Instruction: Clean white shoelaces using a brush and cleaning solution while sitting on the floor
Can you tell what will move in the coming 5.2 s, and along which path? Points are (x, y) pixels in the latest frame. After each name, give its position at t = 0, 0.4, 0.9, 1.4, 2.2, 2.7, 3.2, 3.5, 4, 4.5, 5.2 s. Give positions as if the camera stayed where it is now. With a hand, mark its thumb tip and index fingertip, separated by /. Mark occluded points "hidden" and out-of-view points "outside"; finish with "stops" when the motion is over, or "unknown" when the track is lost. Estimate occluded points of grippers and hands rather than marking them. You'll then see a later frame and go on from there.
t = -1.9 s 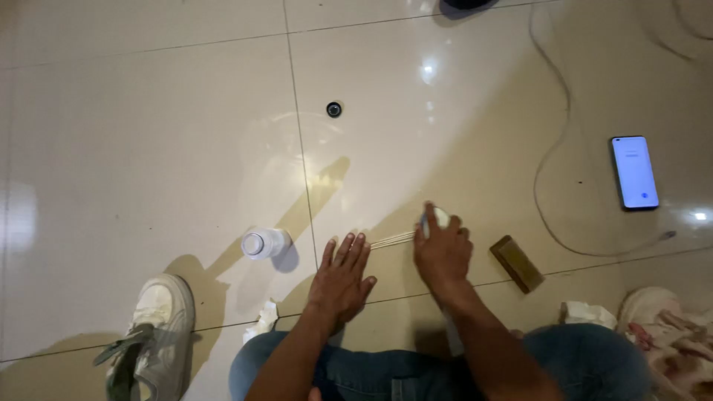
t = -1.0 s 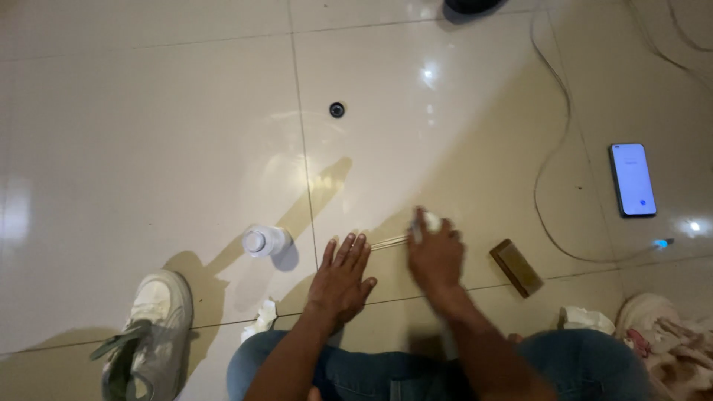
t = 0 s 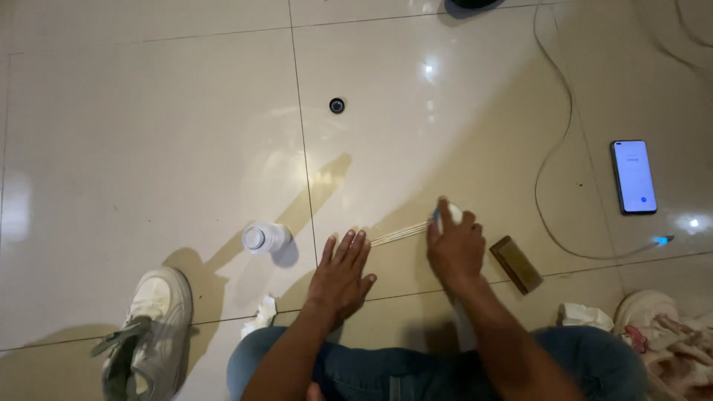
blue and white scrub brush: (448, 219) (443, 207) (454, 216) (383, 243) (383, 236) (462, 211) (393, 235) (452, 218) (446, 208) (447, 213) (397, 233)
white shoelaces: (397, 235) (398, 235) (400, 234) (415, 228) (417, 225) (403, 232) (422, 225) (399, 235) (397, 230) (398, 231) (423, 221)
right hand: (433, 223)/(442, 203) (429, 228)/(434, 212) (435, 218)/(447, 196) (363, 249)/(371, 220) (364, 243)/(371, 217) (445, 210)/(459, 193) (377, 244)/(379, 218) (433, 221)/(444, 200) (430, 215)/(454, 202) (429, 216)/(441, 194) (381, 240)/(385, 216)

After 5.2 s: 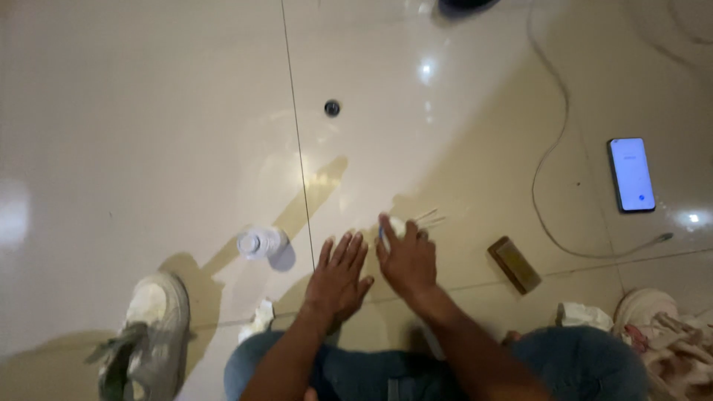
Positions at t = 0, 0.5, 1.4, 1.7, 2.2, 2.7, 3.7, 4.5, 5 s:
blue and white scrub brush: (394, 234) (474, 197) (463, 201) (387, 230) (491, 203) (423, 225) (453, 239) (482, 217) (429, 292)
white shoelaces: (420, 222) (401, 234) (401, 230) (414, 219) (402, 233) (387, 239) (398, 244) (401, 236) (402, 237)
right hand: (378, 241)/(382, 217) (463, 196)/(482, 171) (446, 201)/(465, 173) (367, 240)/(371, 213) (475, 201)/(495, 179) (404, 229)/(413, 207) (435, 235)/(450, 215) (462, 212)/(477, 194) (412, 286)/(420, 250)

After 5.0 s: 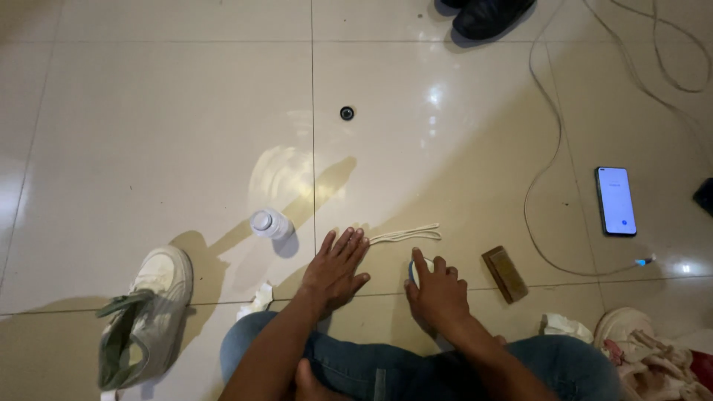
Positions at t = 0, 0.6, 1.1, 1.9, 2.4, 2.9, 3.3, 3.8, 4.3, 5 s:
blue and white scrub brush: (424, 275) (430, 283) (430, 283) (430, 283) (430, 283) (430, 283) (424, 278) (452, 280) (460, 269) (448, 270)
white shoelaces: (401, 235) (373, 242) (368, 237) (421, 225) (418, 228) (391, 230) (392, 228) (397, 224) (412, 237) (393, 235)
left hand: (370, 276)/(369, 239) (358, 248)/(349, 217) (342, 236)/(342, 224) (417, 242)/(413, 230) (419, 234)/(418, 233) (378, 237)/(380, 236) (363, 238)/(366, 235) (381, 239)/(378, 225) (404, 238)/(402, 234) (380, 248)/(380, 232)
right hand: (407, 282)/(417, 249) (391, 242)/(395, 244) (388, 241)/(396, 243) (435, 207)/(432, 218) (426, 221)/(422, 228) (396, 225)/(392, 236) (412, 287)/(445, 253) (449, 273)/(448, 259) (454, 266)/(443, 259) (445, 265)/(457, 241)

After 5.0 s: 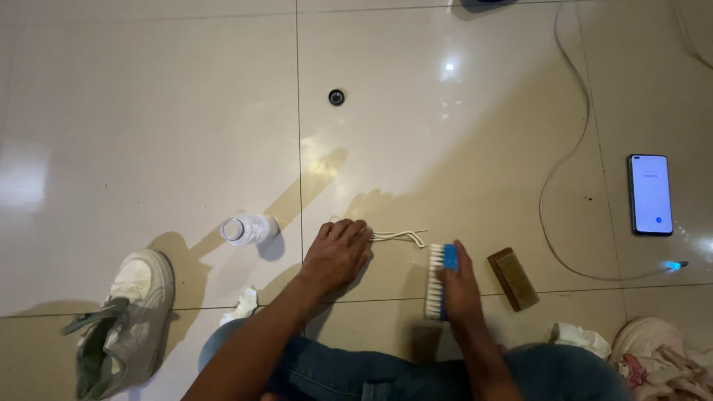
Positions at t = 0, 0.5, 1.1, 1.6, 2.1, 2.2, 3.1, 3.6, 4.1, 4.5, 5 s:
blue and white scrub brush: (442, 281) (384, 248) (460, 228) (406, 239) (427, 252) (423, 248) (439, 272) (439, 272) (439, 272) (439, 272) (436, 256)
left hand: (370, 251)/(370, 233) (376, 279)/(369, 241) (375, 277)/(368, 240) (373, 279)/(364, 241) (386, 268)/(382, 231) (388, 270)/(382, 233) (361, 248)/(360, 244) (357, 249)/(358, 248) (357, 238)/(357, 229) (354, 235)/(357, 228) (361, 243)/(359, 230)
right hand: (442, 271)/(457, 242) (369, 253)/(392, 222) (448, 227)/(475, 206) (391, 243)/(414, 211) (413, 257)/(440, 228) (409, 252)/(436, 225) (417, 231)/(419, 229) (420, 226)/(426, 226) (420, 225)/(425, 221) (428, 223)/(423, 218) (417, 258)/(446, 225)

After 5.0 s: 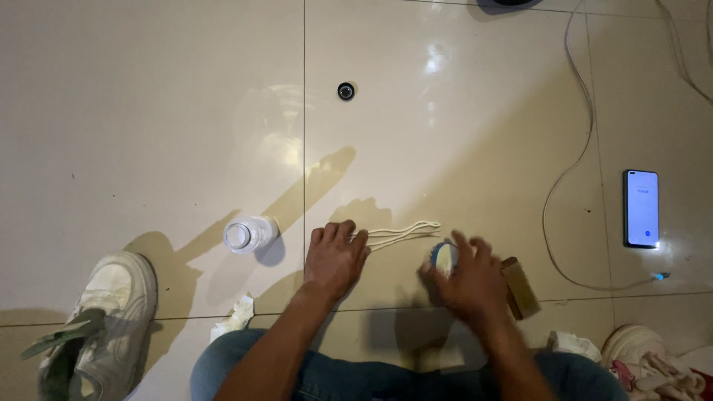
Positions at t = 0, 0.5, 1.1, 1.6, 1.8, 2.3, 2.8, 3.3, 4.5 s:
blue and white scrub brush: (447, 265) (384, 236) (468, 226) (466, 230) (510, 222) (440, 239) (424, 236) (491, 230) (442, 251)
white shoelaces: (392, 235) (422, 231) (397, 238) (398, 238) (398, 233) (390, 246) (386, 244) (398, 244) (389, 246)
left hand: (367, 248)/(364, 234) (374, 283)/(364, 249) (378, 284)/(368, 246) (377, 282)/(367, 245) (378, 283)/(367, 246) (377, 285)/(365, 247) stops
right hand: (428, 267)/(455, 233) (362, 249)/(374, 212) (447, 223)/(476, 200) (446, 231)/(467, 208) (494, 218)/(521, 200) (423, 242)/(438, 218) (397, 239)/(418, 219) (473, 223)/(498, 204) (419, 255)/(429, 229)

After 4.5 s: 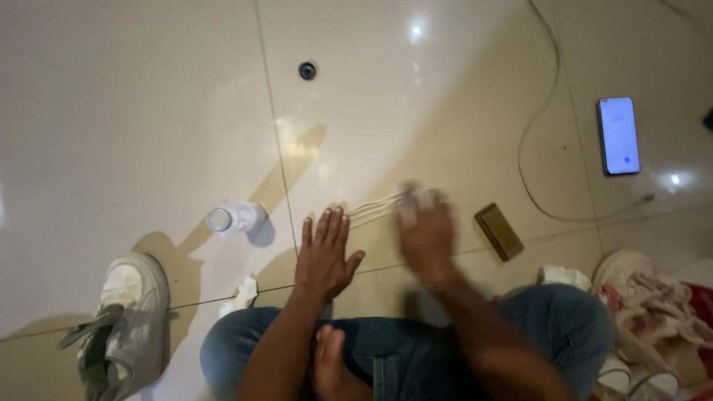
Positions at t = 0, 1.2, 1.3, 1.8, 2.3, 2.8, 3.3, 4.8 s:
blue and white scrub brush: (417, 205) (376, 206) (413, 197) (357, 207) (377, 197) (460, 178) (411, 199) (427, 195)
white shoelaces: (372, 211) (355, 214) (366, 211) (395, 198) (412, 203) (374, 209) (368, 215) (375, 211)
right hand: (397, 214)/(403, 187) (359, 215)/(362, 190) (396, 203)/(408, 182) (340, 213)/(349, 186) (353, 202)/(367, 176) (442, 175)/(462, 155) (394, 203)/(403, 179) (409, 193)/(421, 174)

